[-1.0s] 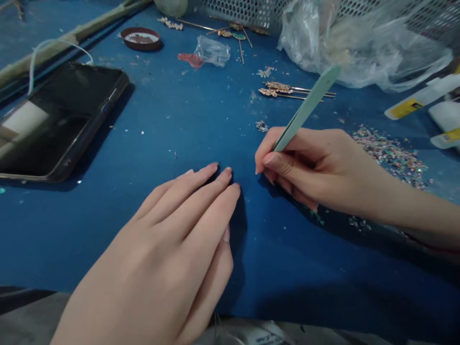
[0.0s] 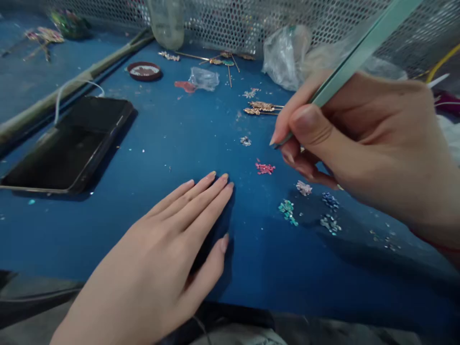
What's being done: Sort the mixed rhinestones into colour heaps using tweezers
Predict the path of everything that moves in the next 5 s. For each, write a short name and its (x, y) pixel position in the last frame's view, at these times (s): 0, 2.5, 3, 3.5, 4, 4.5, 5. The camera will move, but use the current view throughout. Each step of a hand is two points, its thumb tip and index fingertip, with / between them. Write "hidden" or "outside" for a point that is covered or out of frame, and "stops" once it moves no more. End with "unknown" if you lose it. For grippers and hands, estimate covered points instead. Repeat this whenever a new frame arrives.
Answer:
mint green tweezers: (345, 73) hidden hidden (173, 137) (173, 138) (179, 144) hidden
white glue bottle with yellow label: hidden (445, 131) (459, 137) outside outside (388, 167) (246, 137)
right hand: (275, 108)/(279, 149) outside unknown

